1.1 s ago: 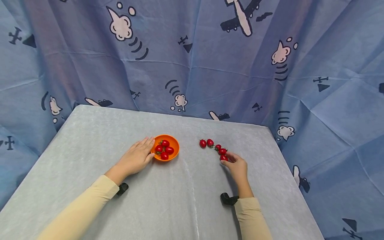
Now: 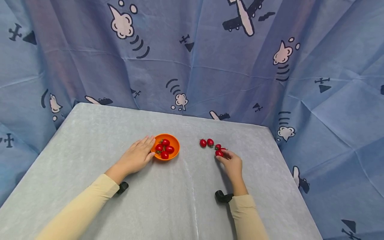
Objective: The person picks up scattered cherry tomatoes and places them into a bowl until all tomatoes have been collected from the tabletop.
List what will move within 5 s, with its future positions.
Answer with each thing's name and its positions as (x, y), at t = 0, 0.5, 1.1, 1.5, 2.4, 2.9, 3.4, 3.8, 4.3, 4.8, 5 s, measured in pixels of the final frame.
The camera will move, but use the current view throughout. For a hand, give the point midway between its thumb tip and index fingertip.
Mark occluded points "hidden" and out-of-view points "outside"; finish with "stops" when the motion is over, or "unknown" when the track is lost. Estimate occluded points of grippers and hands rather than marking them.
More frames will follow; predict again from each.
red cherry tomato: (219, 153) (198, 144) (173, 140) (167, 143) (165, 147) stops
right hand: (225, 153) (204, 144) (180, 140) (173, 142) (176, 142) (203, 139) (222, 141) (228, 144) (229, 147) stops

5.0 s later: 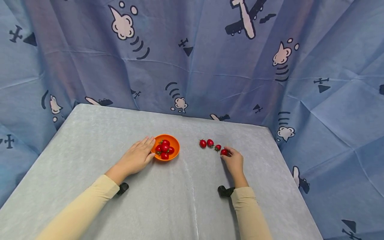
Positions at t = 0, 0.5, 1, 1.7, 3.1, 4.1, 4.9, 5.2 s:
red cherry tomato: (224, 152) (220, 146) (202, 142) (181, 138) (175, 141) stops
right hand: (229, 151) (225, 146) (207, 142) (186, 138) (177, 139) (212, 136) (226, 142) (226, 143)

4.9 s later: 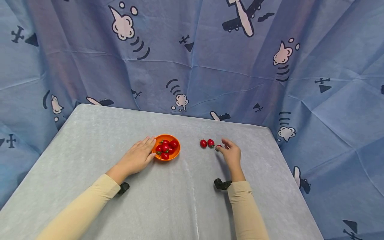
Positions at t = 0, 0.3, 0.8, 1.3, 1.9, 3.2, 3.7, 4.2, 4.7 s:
small red cherry tomato: (218, 147) (218, 147) (219, 147) (219, 147) (211, 141) (171, 149) (171, 151) stops
right hand: (226, 142) (226, 144) (224, 145) (224, 146) (216, 140) (177, 147) (176, 148) (193, 138) (211, 137)

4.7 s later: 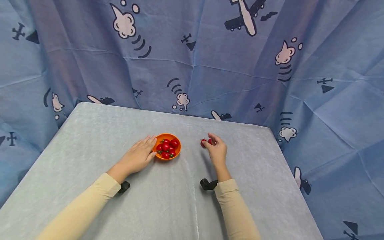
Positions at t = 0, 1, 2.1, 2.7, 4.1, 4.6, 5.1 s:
red cherry tomato: (203, 143) (204, 142) (187, 137) (167, 144) (162, 153) stops
right hand: (212, 137) (209, 140) (192, 136) (173, 142) (198, 139) (221, 139) (221, 139)

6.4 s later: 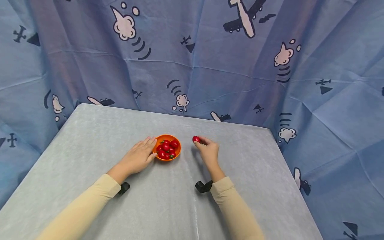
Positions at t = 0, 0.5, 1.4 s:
red cherry tomato: (196, 139) (183, 142) (173, 146)
right hand: (203, 139) (189, 142) (179, 145)

